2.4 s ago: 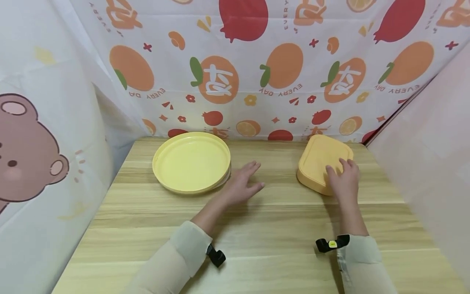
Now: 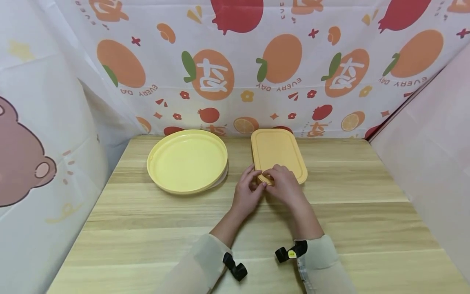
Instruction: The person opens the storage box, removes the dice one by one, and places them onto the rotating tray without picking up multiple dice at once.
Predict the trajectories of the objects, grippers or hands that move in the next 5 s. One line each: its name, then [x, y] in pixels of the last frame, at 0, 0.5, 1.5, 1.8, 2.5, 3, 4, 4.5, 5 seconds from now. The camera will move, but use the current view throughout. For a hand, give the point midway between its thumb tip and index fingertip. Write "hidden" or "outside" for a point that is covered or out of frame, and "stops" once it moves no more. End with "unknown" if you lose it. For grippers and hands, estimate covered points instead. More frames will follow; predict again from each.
orange box lid: [279, 155] [279, 155] [297, 131] [319, 143] [325, 155] [323, 157] stops
right hand: [252, 182] [253, 180] [299, 154] [328, 153] [340, 169] [338, 173] [302, 156] [270, 166] [269, 168]

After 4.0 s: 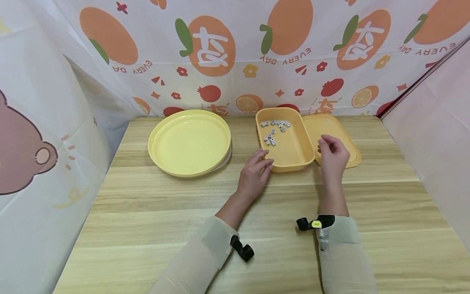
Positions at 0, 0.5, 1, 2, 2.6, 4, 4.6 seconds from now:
right hand: [309, 138] [275, 149] [274, 152] [274, 152] [274, 152] [261, 149] [262, 146]

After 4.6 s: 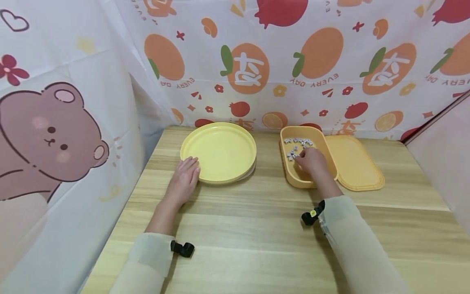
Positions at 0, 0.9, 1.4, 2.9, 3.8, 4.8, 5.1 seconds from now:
small white die: hidden [219, 164] [208, 173] stops
right hand: [286, 159] [207, 165] [195, 176] [230, 151] [283, 158] [283, 159] [286, 152]

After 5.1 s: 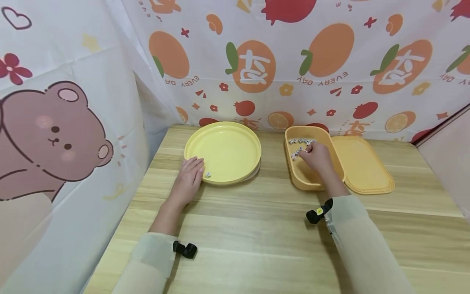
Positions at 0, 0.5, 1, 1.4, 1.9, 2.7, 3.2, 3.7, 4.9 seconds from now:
small white die: [300, 151] [259, 150] [212, 167] [213, 171] stops
right hand: [292, 153] [246, 153] [200, 169] [200, 174] [199, 175] [199, 172] [231, 148] [286, 142] [280, 156]

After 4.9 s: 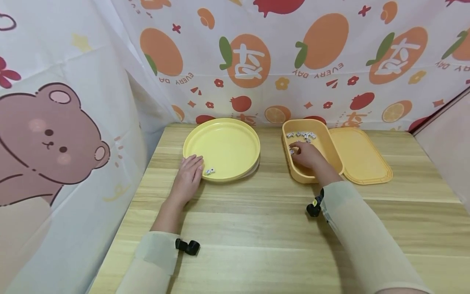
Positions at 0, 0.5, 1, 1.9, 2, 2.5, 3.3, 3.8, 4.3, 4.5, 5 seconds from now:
small white die: hidden hidden [295, 149] [260, 142] [250, 146] [220, 164] [218, 170] stops
right hand: [278, 151] [278, 151] [279, 151] [249, 145] [239, 149] [208, 167] [205, 172] [205, 172] [207, 161] [222, 147] [275, 134]

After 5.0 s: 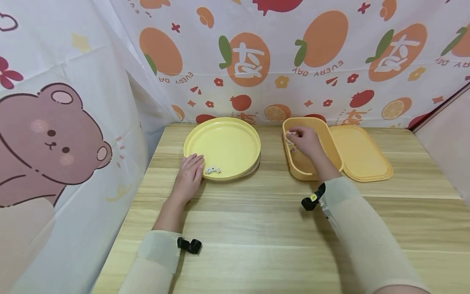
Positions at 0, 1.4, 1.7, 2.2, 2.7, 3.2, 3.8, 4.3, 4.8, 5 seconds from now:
small white die: hidden [292, 151] [289, 139] [241, 151] [226, 162] [223, 167] stops
right hand: [275, 133] [282, 151] [280, 142] [228, 153] [213, 165] [210, 170] [210, 169] [222, 150] [267, 128] [278, 131]

